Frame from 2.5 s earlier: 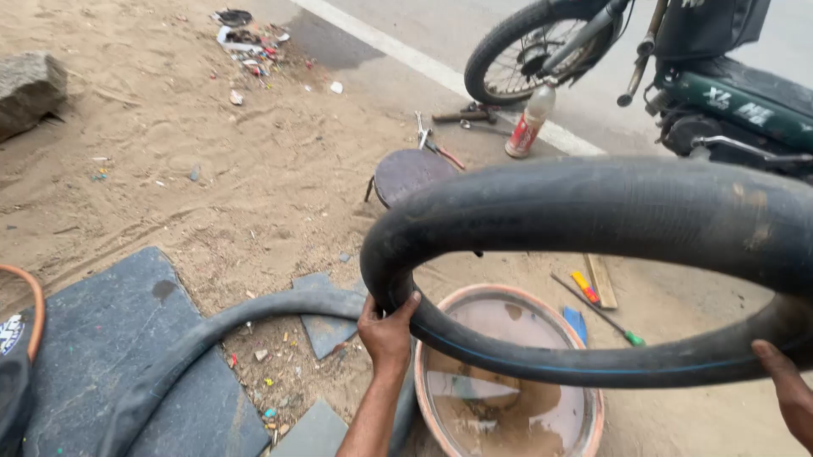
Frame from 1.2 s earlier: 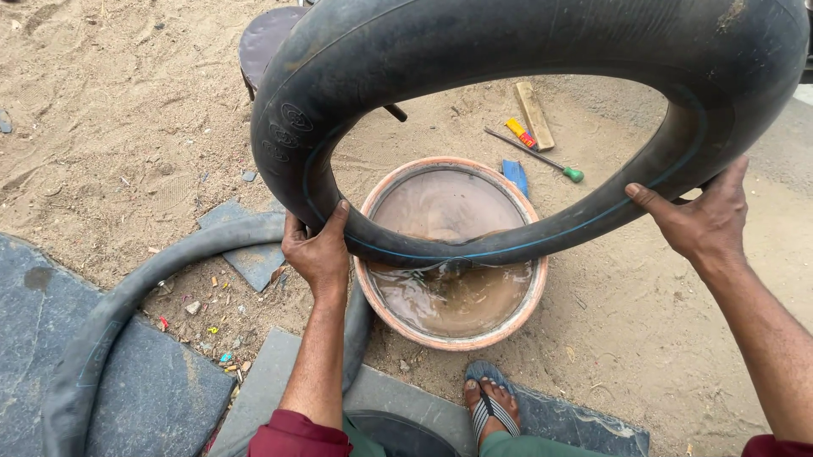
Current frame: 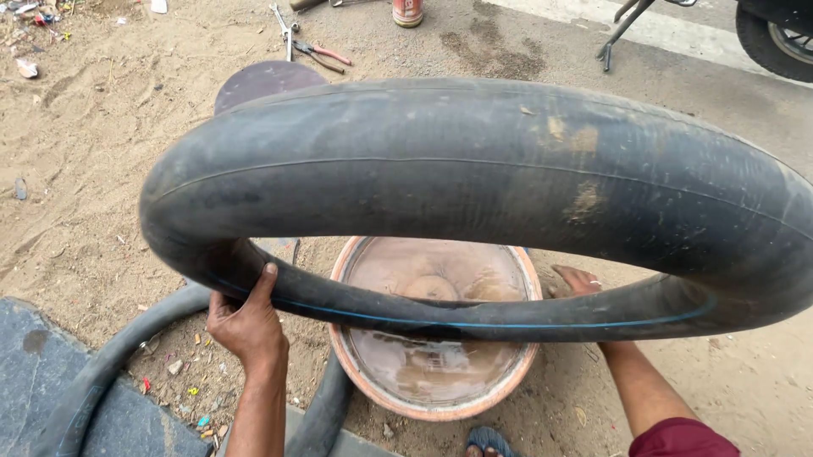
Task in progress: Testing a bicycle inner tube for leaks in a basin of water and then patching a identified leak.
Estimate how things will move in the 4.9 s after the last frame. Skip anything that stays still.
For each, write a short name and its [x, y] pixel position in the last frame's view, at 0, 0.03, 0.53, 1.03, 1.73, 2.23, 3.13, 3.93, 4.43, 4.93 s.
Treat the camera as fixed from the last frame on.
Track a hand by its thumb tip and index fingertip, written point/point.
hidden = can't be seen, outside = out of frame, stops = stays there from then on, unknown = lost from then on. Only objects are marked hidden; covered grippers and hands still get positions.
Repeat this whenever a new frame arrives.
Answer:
inflated black inner tube with blue stripe: [470, 171] [472, 168] [439, 207] [462, 130] [445, 148] [457, 158] [490, 180] [483, 189] [488, 174] [506, 191]
left hand: [270, 270]/[249, 263] [271, 270]/[251, 262] [266, 270]/[243, 261] [255, 261]/[233, 253] [259, 270]/[236, 259] [274, 277]/[254, 265] [287, 258]/[243, 217] [283, 238]/[250, 204] [313, 218]/[271, 181] [373, 241]/[335, 195]
right hand: [552, 292]/[559, 267] [547, 291]/[553, 264] [571, 269]/[576, 256] [669, 456]/[681, 438] [601, 328]/[684, 288] [572, 323]/[640, 293] [540, 310]/[586, 295] [596, 320]/[685, 319] [646, 319]/[725, 299] [614, 318]/[685, 304]

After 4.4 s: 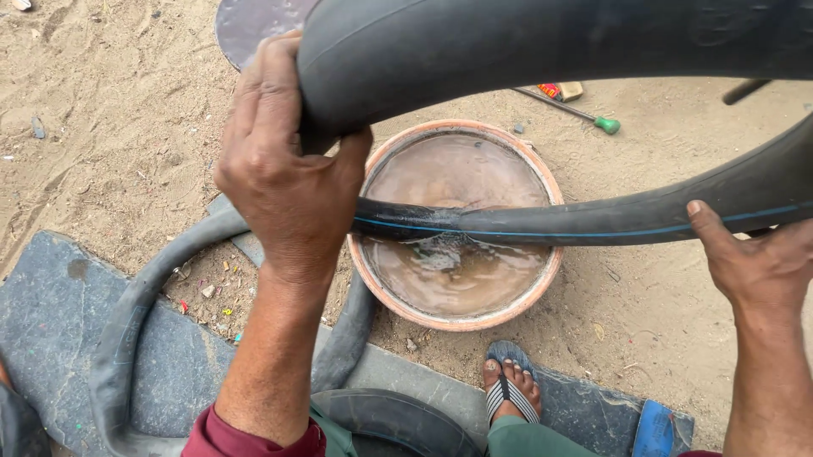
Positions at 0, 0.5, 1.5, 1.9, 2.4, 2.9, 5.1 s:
inflated black inner tube with blue stripe: [533, 51] [549, 77] [539, 85] [523, 72] [513, 85] [459, 100] [439, 101]
left hand: [347, 105]/[301, 48] [417, 126]/[378, 58] [453, 102]/[470, 8] [443, 94]/outside [430, 110]/[427, 27] [433, 120]/[412, 30] [401, 240]/[420, 218]
right hand: [693, 215]/[785, 184] [653, 221]/[734, 198] [641, 230]/[730, 213] [722, 231]/[790, 206] [712, 237]/[697, 195] [476, 153]/[451, 17] [561, 112]/[574, 33]

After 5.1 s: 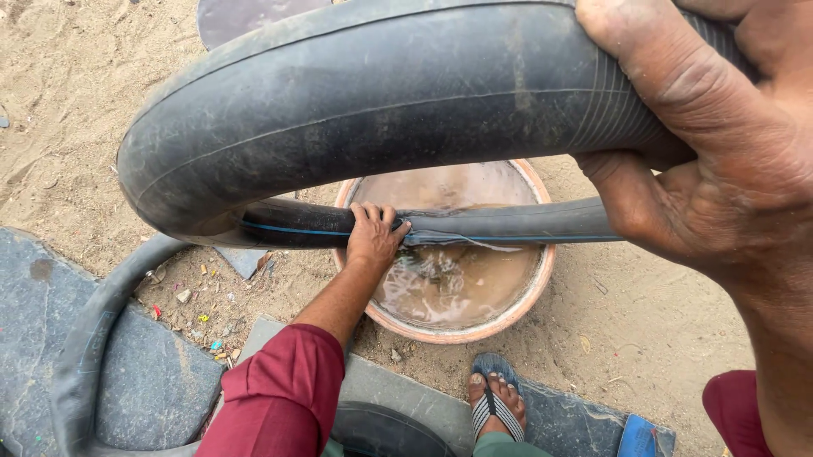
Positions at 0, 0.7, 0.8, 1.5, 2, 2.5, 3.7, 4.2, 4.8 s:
inflated black inner tube with blue stripe: [432, 108] [421, 115] [424, 115] [384, 103] [383, 96] [389, 94] [407, 71] [399, 74] [348, 66]
left hand: [388, 247]/[407, 224] [391, 239]/[406, 221] [391, 237]/[408, 219] [402, 232]/[428, 210] [404, 225]/[434, 209] [410, 226]/[433, 213] [417, 216]/[445, 200] [409, 230]/[433, 214] [367, 246]/[382, 223]
right hand: [570, 134]/[597, 54] [579, 148]/[611, 62] [582, 149]/[615, 65] [608, 132]/[645, 29] [626, 134]/[717, 38] [638, 139]/[754, 25] [696, 134]/outside [668, 142]/outside [632, 161]/[717, 114]

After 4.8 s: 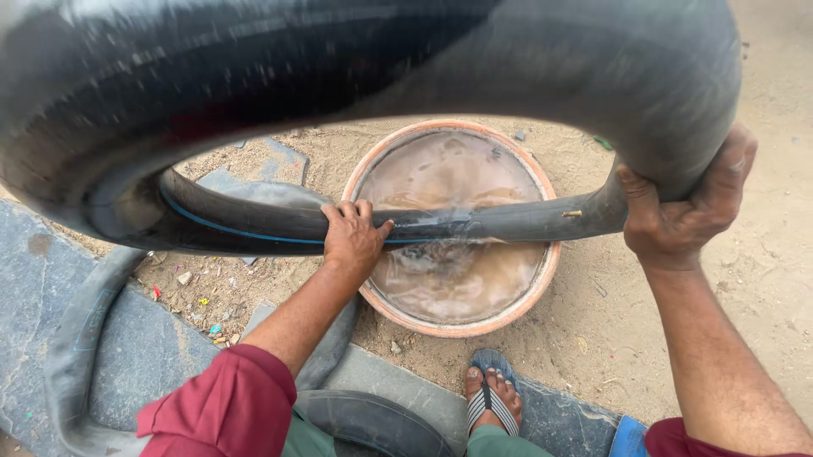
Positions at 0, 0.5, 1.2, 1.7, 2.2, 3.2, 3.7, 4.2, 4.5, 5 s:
inflated black inner tube with blue stripe: [368, 70] [374, 101] [412, 55] [403, 42] [408, 35] [460, 244] [461, 248] [452, 249] [470, 119] [475, 108]
left hand: [373, 240]/[389, 220] [391, 270]/[411, 242] [390, 249]/[399, 233] [380, 256]/[386, 237] [395, 250]/[410, 232] [373, 271]/[382, 235] [371, 261]/[383, 236] [393, 263]/[412, 239] [378, 264]/[396, 234] [376, 263]/[386, 234]
right hand: [622, 168]/[698, 128] [600, 178]/[653, 136] [596, 173]/[653, 136] [595, 176]/[648, 141] [619, 180]/[686, 147] [606, 204]/[672, 185] [604, 210]/[663, 196] [589, 214]/[627, 200] [574, 222]/[602, 215] [562, 223]/[586, 216]

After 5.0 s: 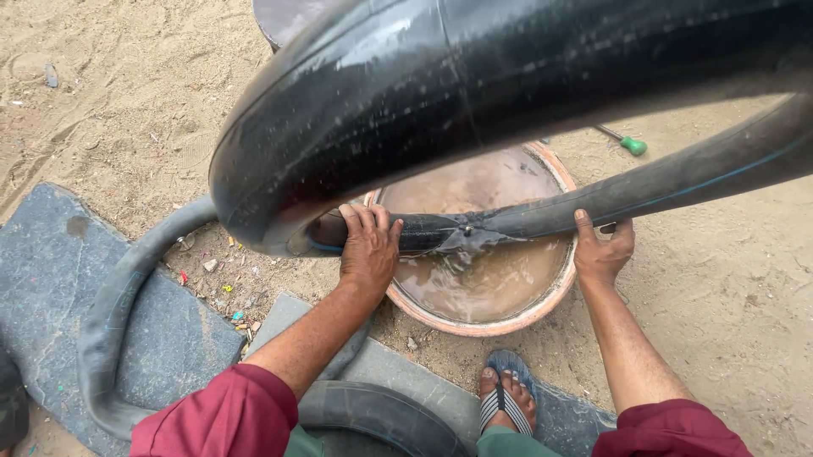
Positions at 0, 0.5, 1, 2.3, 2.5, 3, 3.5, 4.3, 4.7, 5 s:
inflated black inner tube with blue stripe: [495, 89] [476, 235] [484, 243] [376, 212] [423, 206] [433, 201] [470, 240] [454, 245] stops
left hand: [386, 245]/[397, 216] [396, 243]/[401, 216] [430, 248]/[440, 221] [422, 225]/[455, 167] [406, 215]/[451, 167] [395, 218]/[444, 169] [400, 268]/[418, 157] [351, 221]/[366, 205] [363, 221]/[365, 208] [366, 220]/[361, 207]
right hand: [579, 214]/[604, 207] [579, 216]/[601, 211] [585, 216]/[604, 213] [553, 221]/[602, 171] [519, 214]/[484, 143] [496, 235]/[487, 165] [544, 234]/[530, 215] [517, 252]/[509, 231] [511, 253]/[502, 234] [507, 250]/[499, 233]

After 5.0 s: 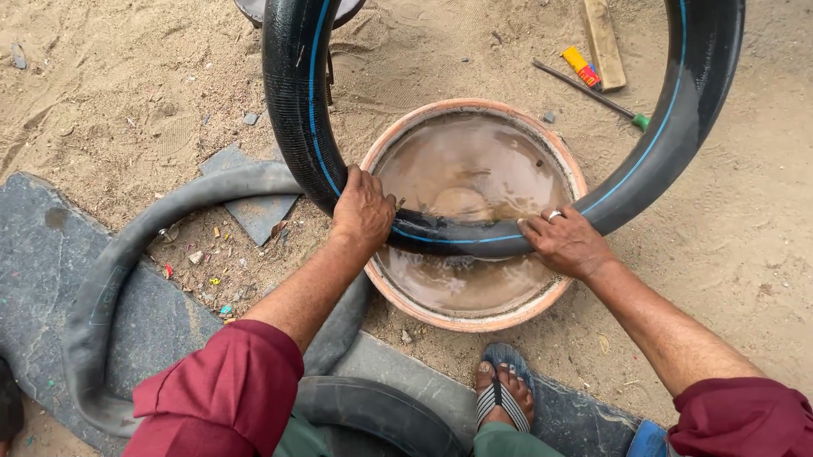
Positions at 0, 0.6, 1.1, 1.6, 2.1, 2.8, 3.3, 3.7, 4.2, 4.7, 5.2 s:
inflated black inner tube with blue stripe: [476, 237] [481, 233] [479, 235] [481, 238] [479, 234] [482, 224] [485, 240] [452, 245] [486, 232] [487, 225] [491, 227]
left hand: [382, 212]/[375, 198] [388, 223]/[377, 198] [389, 224]/[384, 199] [388, 224]/[381, 199] [383, 212]/[376, 193] [479, 258]/[496, 181] [474, 246]/[492, 202] [419, 247]/[436, 224] [413, 230]/[425, 209] [413, 221]/[422, 199] [419, 224]/[419, 205]
right hand: [534, 239]/[525, 221] [535, 233]/[527, 218] [534, 233]/[528, 224] [537, 234]/[530, 223] [535, 251]/[527, 218] [500, 239]/[497, 211] [486, 257]/[496, 229] [550, 268]/[525, 195] [555, 239]/[534, 209] [548, 225]/[525, 204] [548, 226]/[522, 209]

